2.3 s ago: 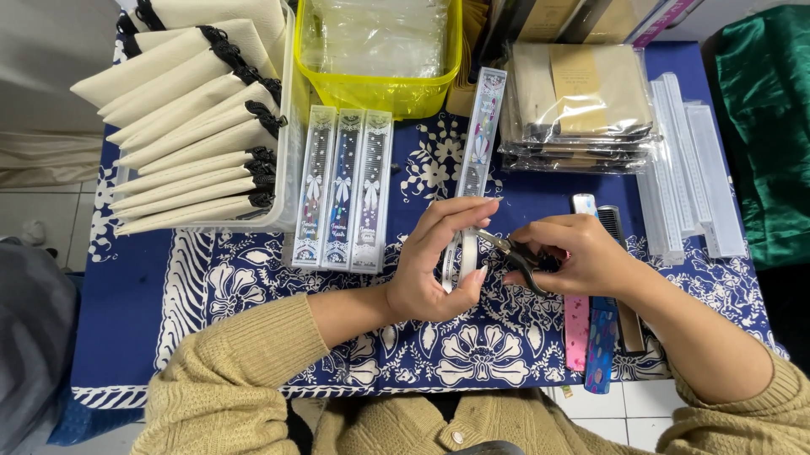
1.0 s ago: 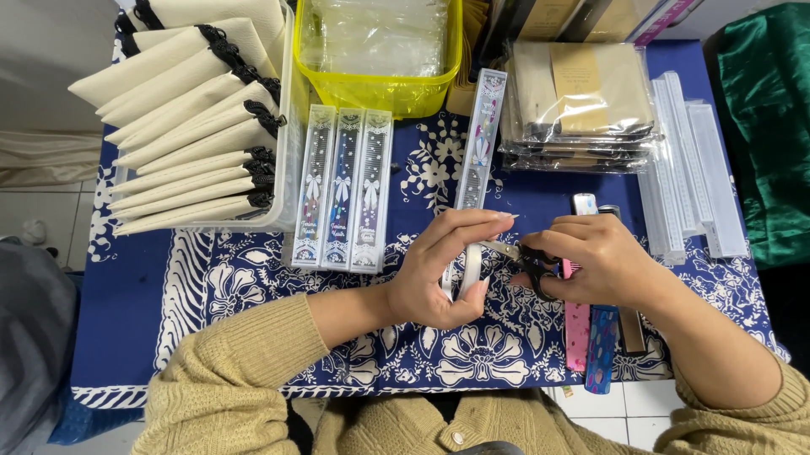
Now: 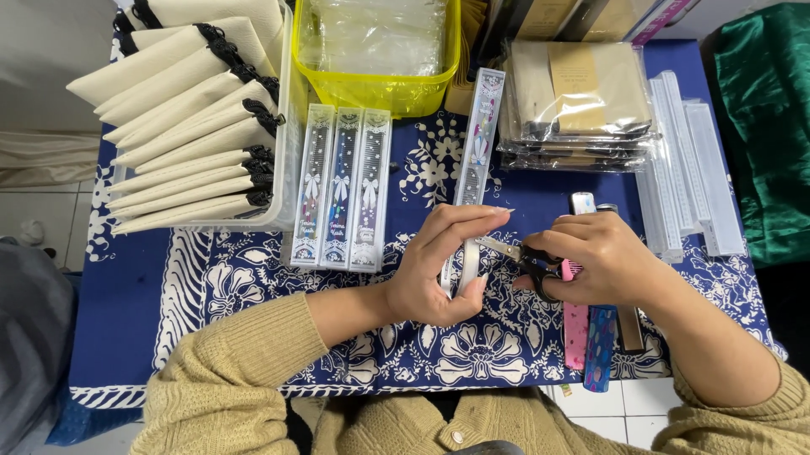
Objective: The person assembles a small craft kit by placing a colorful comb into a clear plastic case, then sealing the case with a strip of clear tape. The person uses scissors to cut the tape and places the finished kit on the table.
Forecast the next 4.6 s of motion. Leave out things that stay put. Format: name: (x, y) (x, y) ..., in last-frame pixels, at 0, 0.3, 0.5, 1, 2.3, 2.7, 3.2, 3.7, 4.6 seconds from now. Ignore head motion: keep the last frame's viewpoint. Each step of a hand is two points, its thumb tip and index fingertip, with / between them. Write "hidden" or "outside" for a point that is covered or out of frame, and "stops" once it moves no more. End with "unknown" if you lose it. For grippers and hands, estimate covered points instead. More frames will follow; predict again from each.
roll of clear tape: (462, 267) (463, 266) (462, 266) (467, 273) (477, 285) (481, 306) (488, 282) stops
black-handled scissors: (528, 259) (529, 259) (530, 258) (526, 261) (536, 229) (520, 218) (517, 240) stops
left hand: (479, 277)/(500, 221) (479, 278)/(503, 222) (479, 278)/(502, 222) (486, 286)/(512, 234) (500, 294)/(518, 251) (506, 339)/(533, 299) (474, 262)/(507, 224) (488, 269)/(506, 259) (471, 249)/(493, 250)
right hand: (538, 271)/(529, 246) (544, 265)/(529, 244) (544, 265)/(530, 243) (532, 273)/(526, 249) (533, 265)/(542, 221) (535, 246)/(533, 205) (534, 223)/(532, 205) (523, 241)/(505, 247) (529, 253)/(519, 266)

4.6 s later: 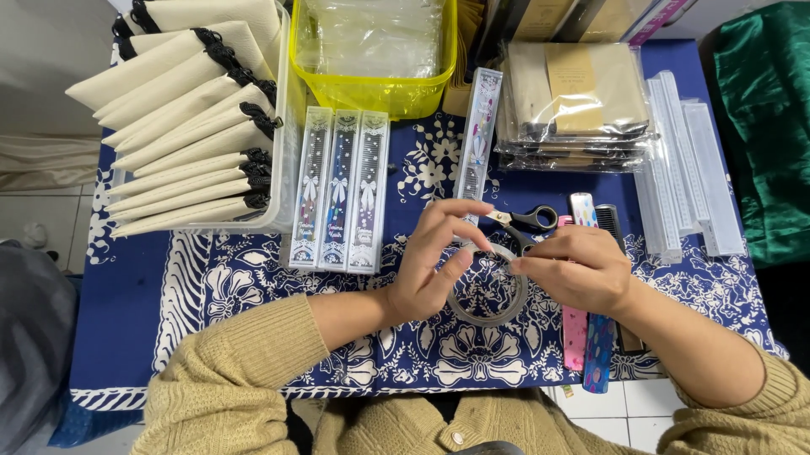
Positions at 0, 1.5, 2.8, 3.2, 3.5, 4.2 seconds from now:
clear plastic case with colorful comb: (475, 152) (580, 209) (547, 191) stops
left hand: (467, 250)/(489, 251) (488, 240)/(482, 193) (433, 212)/(443, 163) (430, 212)/(442, 165) (434, 211)/(441, 164) (468, 237)/(428, 162)
right hand: (525, 253)/(515, 267) (605, 214)/(676, 141) (597, 194)/(670, 130) (597, 194)/(666, 133) (597, 195)/(665, 134) (599, 194)/(658, 131)

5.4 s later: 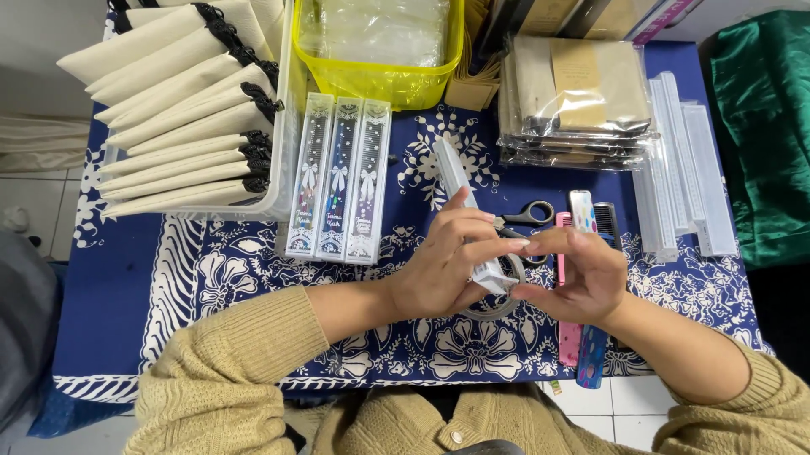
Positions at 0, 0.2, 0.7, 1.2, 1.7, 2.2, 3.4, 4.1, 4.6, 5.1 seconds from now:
clear plastic case with colorful comb: (471, 212) (475, 212) (476, 210) (477, 206) (481, 204) (480, 198) (482, 199) (484, 200) (486, 200) (488, 195)
left hand: (509, 284)/(520, 240) (512, 281)/(527, 235) (503, 285)/(522, 228) (503, 283)/(515, 252) (506, 277)/(510, 259) (503, 265)/(507, 246) (508, 268)/(511, 246) (512, 272)/(515, 252) (515, 278)/(516, 256) (513, 269)/(513, 252)
right hand: (513, 292)/(573, 227) (519, 288)/(565, 267) (517, 290)/(549, 281) (518, 282)/(555, 269) (521, 278)/(557, 267) (528, 297)/(528, 284) (523, 273)/(530, 268) (522, 269)/(533, 266) (520, 263)/(533, 262) (518, 261)/(532, 258)

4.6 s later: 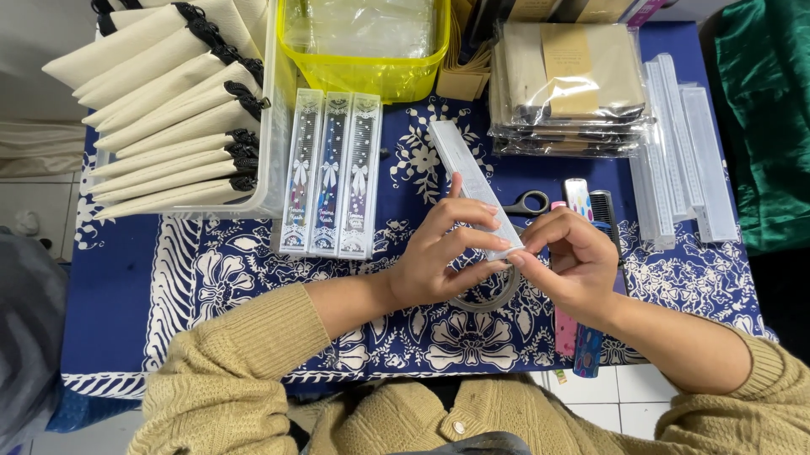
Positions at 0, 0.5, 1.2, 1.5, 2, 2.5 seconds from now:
left hand: (505, 267)/(505, 245) (502, 259)/(502, 241) (497, 249)/(498, 236) (494, 247)/(496, 236) (491, 255)/(497, 242) (492, 255)/(498, 242)
right hand: (512, 252)/(525, 251) (510, 250)/(524, 247) (511, 247)/(516, 243) (505, 248)/(511, 243) (509, 248)/(505, 236) (513, 238)/(508, 242)

